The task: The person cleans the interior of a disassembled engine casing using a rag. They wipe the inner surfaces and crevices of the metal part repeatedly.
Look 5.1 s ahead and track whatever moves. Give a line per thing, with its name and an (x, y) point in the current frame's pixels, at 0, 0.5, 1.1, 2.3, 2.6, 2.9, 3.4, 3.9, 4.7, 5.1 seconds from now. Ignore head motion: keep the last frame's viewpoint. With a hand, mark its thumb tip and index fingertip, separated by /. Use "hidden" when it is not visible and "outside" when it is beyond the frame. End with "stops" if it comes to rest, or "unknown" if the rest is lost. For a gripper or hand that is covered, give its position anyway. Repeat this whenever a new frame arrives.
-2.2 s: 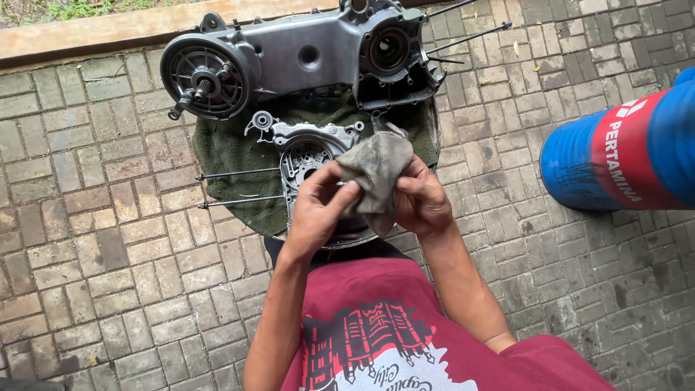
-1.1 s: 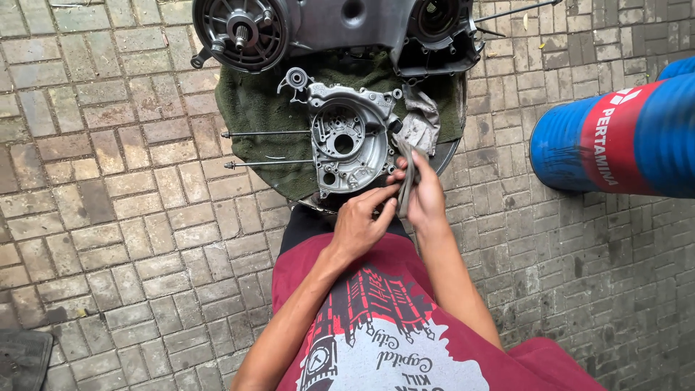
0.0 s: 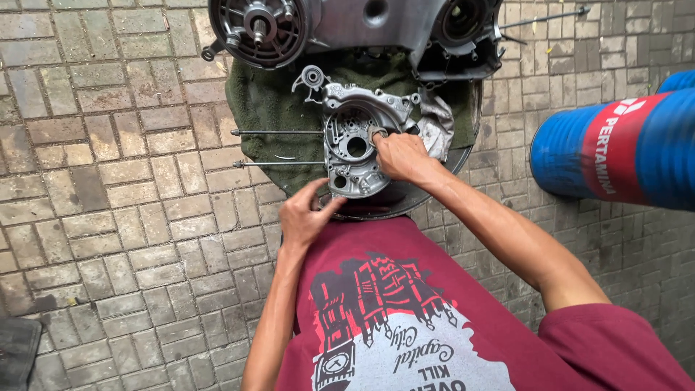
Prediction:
dirty gray-brown rag: (377, 135) (378, 133) (377, 134) (406, 165) (420, 174) (387, 127) (381, 159) (373, 140) (373, 130) (375, 140)
left hand: (343, 199)/(327, 180) (287, 183)/(280, 172) (341, 209)/(329, 170) (343, 203)/(329, 170) stops
right hand: (381, 153)/(383, 147) (377, 155)/(382, 148) (375, 155)/(381, 149) (423, 187)/(420, 182) (467, 128)/(453, 138) (391, 138)/(385, 123) (375, 141)/(369, 135) (366, 157)/(364, 135) (377, 152)/(370, 136) (371, 145)/(371, 130)

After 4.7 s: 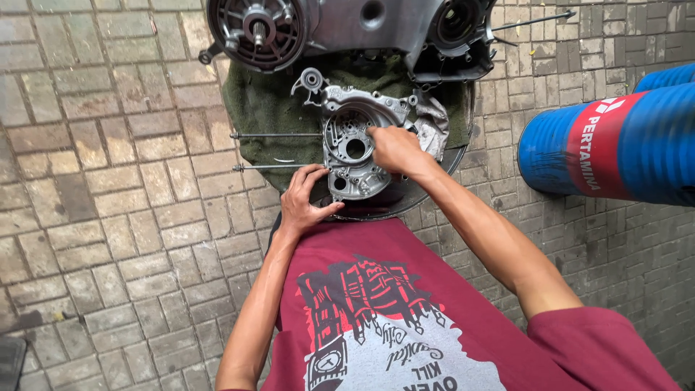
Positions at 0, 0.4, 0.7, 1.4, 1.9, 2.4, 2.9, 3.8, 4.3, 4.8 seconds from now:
dirty gray-brown rag: (370, 133) (373, 143) (371, 136) (409, 166) (406, 167) (411, 157) (389, 149) (376, 130) stops
right hand: (375, 155)/(367, 139) (369, 147)/(369, 133) (376, 159)/(369, 142) (413, 139)/(403, 138) (406, 141)/(404, 140) (398, 145)/(401, 139) (380, 142)/(375, 133) (377, 139)/(375, 140) (381, 138)/(385, 140) (380, 142)/(379, 134)

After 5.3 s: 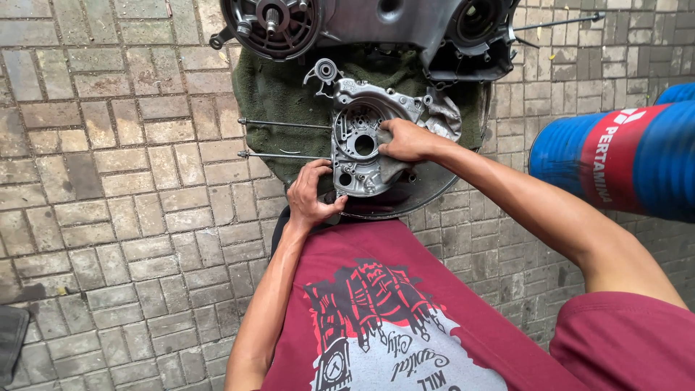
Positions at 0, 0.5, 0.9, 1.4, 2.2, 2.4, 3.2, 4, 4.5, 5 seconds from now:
dirty gray-brown rag: (386, 147) (379, 145) (354, 152) (375, 140) (382, 130) (382, 132) (376, 167) (373, 167) (424, 199) (398, 199)
left hand: (350, 195)/(331, 172) (350, 196)/(331, 172) (349, 197)/(331, 175) (349, 198)/(332, 175) (352, 198)/(333, 176) (351, 198)/(333, 176) (351, 197)/(332, 176) (349, 198)/(333, 177) (348, 197)/(331, 176) (379, 173)/(384, 168)
right hand: (380, 149)/(381, 131) (378, 124)/(371, 128) (361, 137)/(370, 126) (369, 160)/(376, 131) (397, 148)/(384, 129) (381, 159)/(385, 135) (361, 161)/(373, 133) (378, 149)/(370, 140) (435, 178)/(430, 186) (400, 176)/(389, 172)

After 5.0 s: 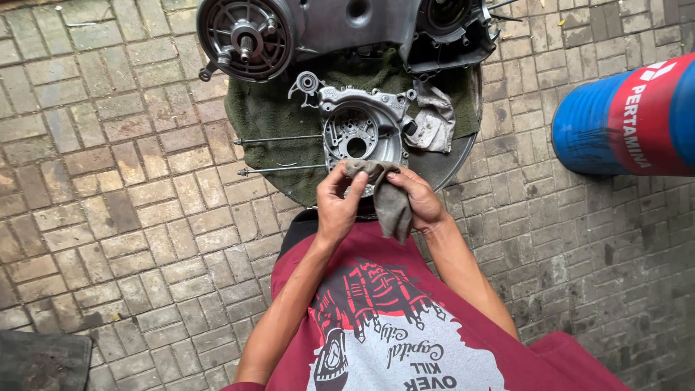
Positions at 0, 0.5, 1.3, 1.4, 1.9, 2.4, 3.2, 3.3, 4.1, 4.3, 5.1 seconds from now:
dirty gray-brown rag: (389, 195) (390, 202) (376, 138) (373, 134) (367, 129) (364, 132) (368, 122) (368, 122) (364, 135) (359, 139) (360, 126)
left hand: (364, 174)/(370, 167) (351, 175)/(352, 184) (310, 184)/(315, 182) (319, 193)/(320, 189) (348, 202)/(332, 180) stops
right hand: (390, 173)/(379, 170) (412, 187)/(402, 184) (374, 137)/(371, 144) (373, 131)/(370, 139) (376, 139)/(372, 142) (372, 144)/(365, 141) (372, 127)/(383, 134) (372, 127)/(384, 134) (358, 158)/(364, 130) (355, 164)/(358, 135) (357, 147)/(364, 121)

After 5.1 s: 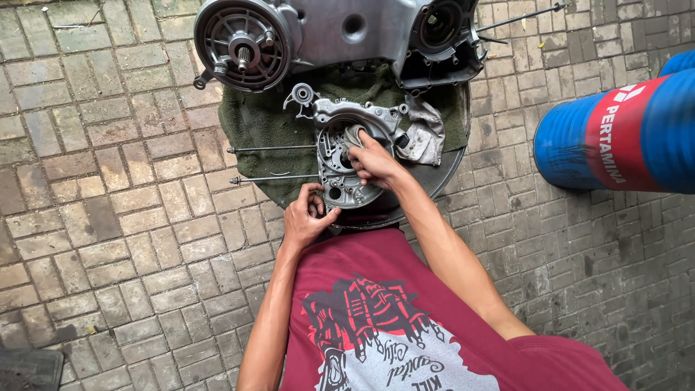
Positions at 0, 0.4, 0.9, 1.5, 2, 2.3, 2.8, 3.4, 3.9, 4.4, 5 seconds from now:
dirty gray-brown rag: (353, 138) (356, 145) (353, 143) (353, 147) (351, 141) (349, 137) (347, 138) (348, 139) (446, 171) (363, 149) (354, 146)
right hand: (350, 158)/(356, 133) (359, 168)/(357, 148) (349, 162)/(352, 136) (356, 166)/(357, 145) (350, 152)/(347, 146) (354, 144)/(351, 135) (351, 152)/(348, 137) (360, 150)/(353, 150) (479, 154)/(430, 158) (376, 161)/(353, 148) (367, 165)/(352, 151)

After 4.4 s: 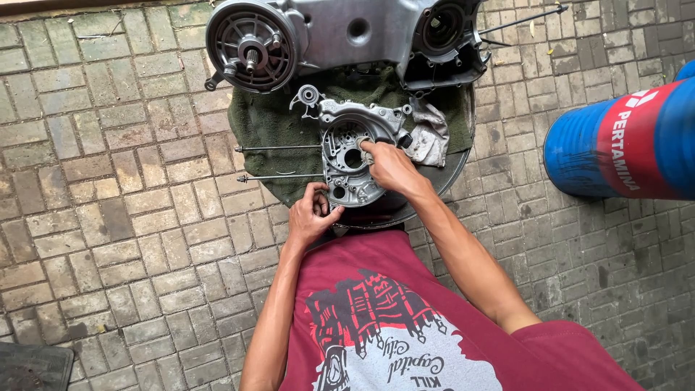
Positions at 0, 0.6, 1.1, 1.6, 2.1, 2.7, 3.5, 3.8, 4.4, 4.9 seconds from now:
dirty gray-brown rag: (366, 150) (357, 147) (352, 144) (354, 141) (366, 141) (366, 139) (362, 138) (359, 134) (355, 140) (358, 122)
right hand: (378, 162)/(356, 149) (369, 165)/(355, 152) (367, 162)/(356, 154) (363, 163)/(353, 156) (375, 155)/(353, 144) (381, 144)/(363, 141) (372, 149)/(358, 148) (367, 142)/(355, 141) (364, 155)/(360, 153) (356, 135)/(354, 132)

